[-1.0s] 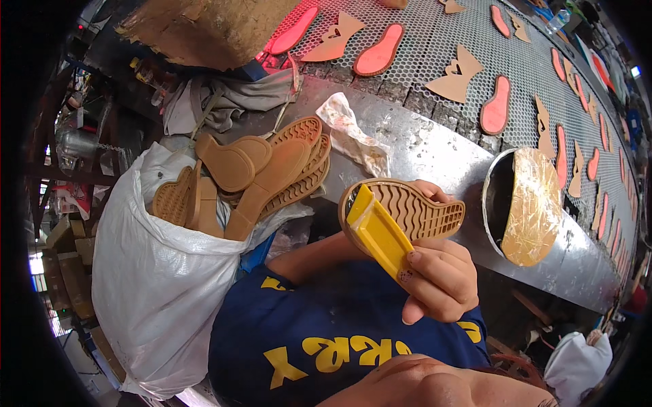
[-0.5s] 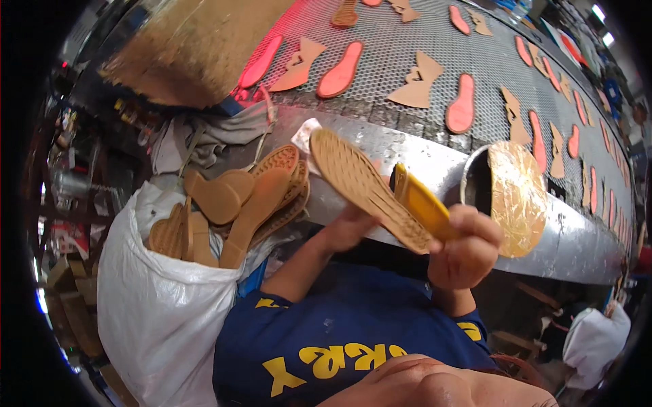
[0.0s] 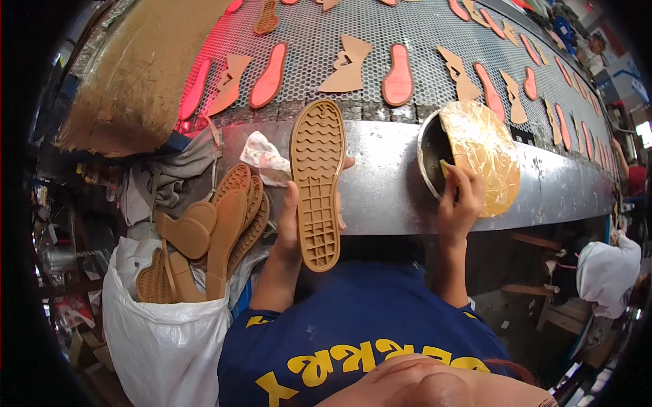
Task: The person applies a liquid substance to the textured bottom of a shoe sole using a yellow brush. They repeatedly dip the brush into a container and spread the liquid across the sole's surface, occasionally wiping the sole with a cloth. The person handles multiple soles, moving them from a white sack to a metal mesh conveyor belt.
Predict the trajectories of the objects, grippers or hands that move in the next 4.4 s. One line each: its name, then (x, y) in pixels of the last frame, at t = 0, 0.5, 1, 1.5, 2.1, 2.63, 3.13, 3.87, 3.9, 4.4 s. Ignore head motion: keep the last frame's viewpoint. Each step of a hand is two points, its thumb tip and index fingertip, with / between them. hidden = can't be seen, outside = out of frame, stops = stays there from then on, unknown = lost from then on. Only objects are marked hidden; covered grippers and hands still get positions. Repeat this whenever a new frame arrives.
tan rubber shoe sole: (318, 185) (328, 192) (343, 204) (359, 196) (371, 190) (247, 199) (255, 193) (238, 238) (238, 237) (249, 256)
yellow brush: (446, 171) (461, 169) (376, 184) (392, 186) (372, 263) (390, 173) (415, 217) (425, 256) (426, 255) (423, 243)
stained white cloth: (265, 159) (265, 159) (265, 159) (265, 159) (265, 159) (298, 156) (390, 224) (369, 208) (369, 206) (373, 202)
left hand: (283, 175)/(332, 152) (298, 171)/(353, 156) (318, 178)/(371, 180) (334, 170)/(384, 178) (343, 163)/(391, 162) (210, 245)/(254, 169) (219, 243)/(246, 152) (267, 304)/(210, 186) (274, 306)/(216, 186) (336, 314)/(285, 214)
right hand: (450, 175)/(448, 166) (474, 183)/(473, 170) (410, 194)/(407, 188) (417, 205)/(415, 197) (410, 246)/(403, 243) (335, 167)/(339, 155) (379, 222)/(384, 211) (381, 237)/(385, 221) (382, 237)/(386, 220) (384, 224)/(391, 207)

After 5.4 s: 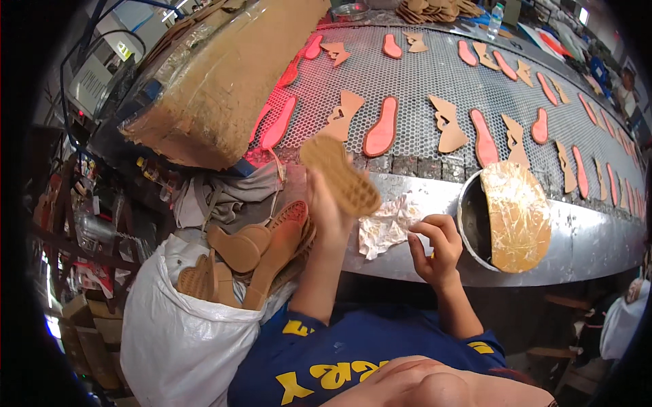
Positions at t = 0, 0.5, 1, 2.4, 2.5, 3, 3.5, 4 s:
tan rubber shoe sole: (339, 175) (362, 82) stops
yellow brush: (429, 258) (448, 248) (456, 222) (512, 209) (514, 202) (478, 215) (473, 226) (469, 251)
tan rubber shoe sole: (273, 259) (273, 259) (284, 235) (424, 235) (426, 238) (443, 248) (452, 249) (452, 240)
left hand: (310, 160)/(324, 142) (378, 186)/(358, 156) (289, 254)/(277, 227) (407, 246)/(426, 232) (405, 245)/(427, 232) (417, 249)/(445, 244) (427, 250)/(452, 245) (422, 237)/(451, 230)
right hand: (410, 234)/(415, 228) (437, 232)/(433, 227) (471, 230)/(463, 210) (537, 220)/(526, 208) (541, 221)/(530, 208) (493, 252)/(491, 228) (493, 256)/(488, 239) (490, 280)/(483, 264)

